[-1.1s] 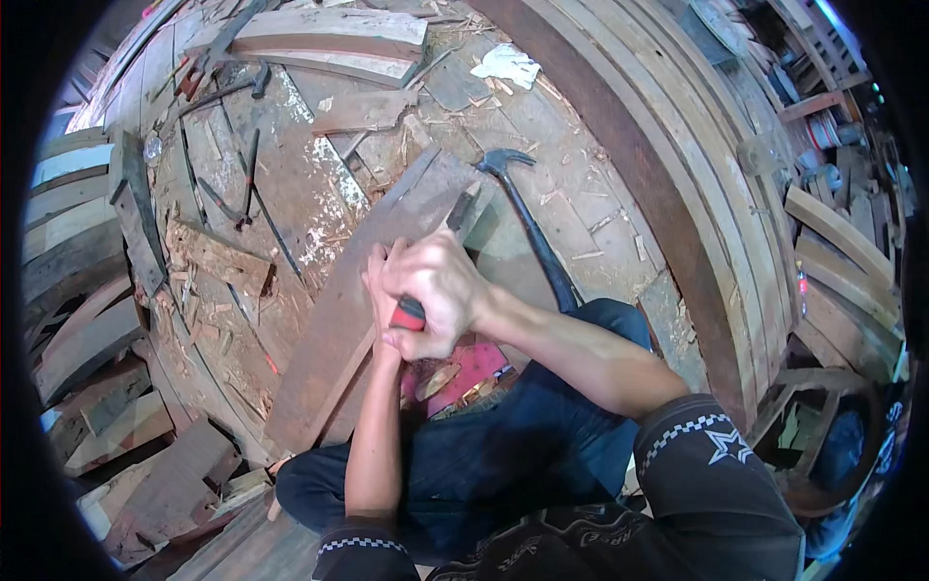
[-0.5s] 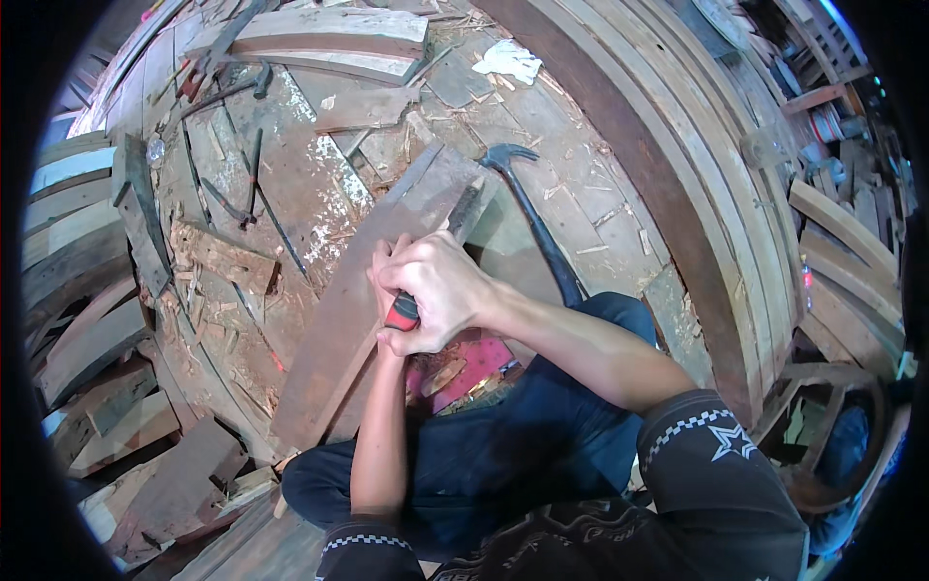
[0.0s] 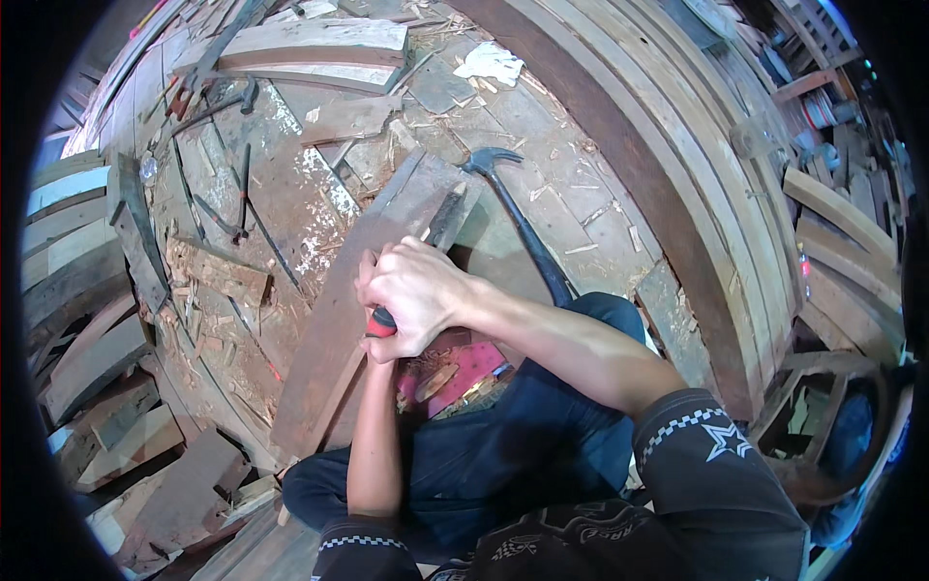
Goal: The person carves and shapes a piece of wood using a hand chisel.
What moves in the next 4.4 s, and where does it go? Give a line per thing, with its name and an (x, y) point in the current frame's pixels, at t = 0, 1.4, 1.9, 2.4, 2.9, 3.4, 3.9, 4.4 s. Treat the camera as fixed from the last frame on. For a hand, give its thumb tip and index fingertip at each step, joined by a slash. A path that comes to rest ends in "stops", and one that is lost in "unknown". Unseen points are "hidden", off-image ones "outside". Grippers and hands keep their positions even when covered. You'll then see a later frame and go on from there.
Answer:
chisel with red and black handle: (428, 238) (422, 251) (421, 251) (428, 246) (432, 232) (433, 229) (420, 212) (589, 189)
left hand: (410, 289)/(375, 245) (407, 309)/(378, 258) (409, 293)/(378, 247) (405, 283)/(403, 265) (411, 285)/(402, 268) (410, 283)/(398, 268) (406, 260)/(396, 245) (392, 246)/(381, 223)
right hand: (377, 346)/(391, 307) (385, 369)/(389, 328) (376, 366)/(388, 320) (373, 362)/(388, 316) (375, 338)/(396, 299) (376, 333)/(395, 295) (382, 279)/(410, 245) (634, 156)/(581, 163)

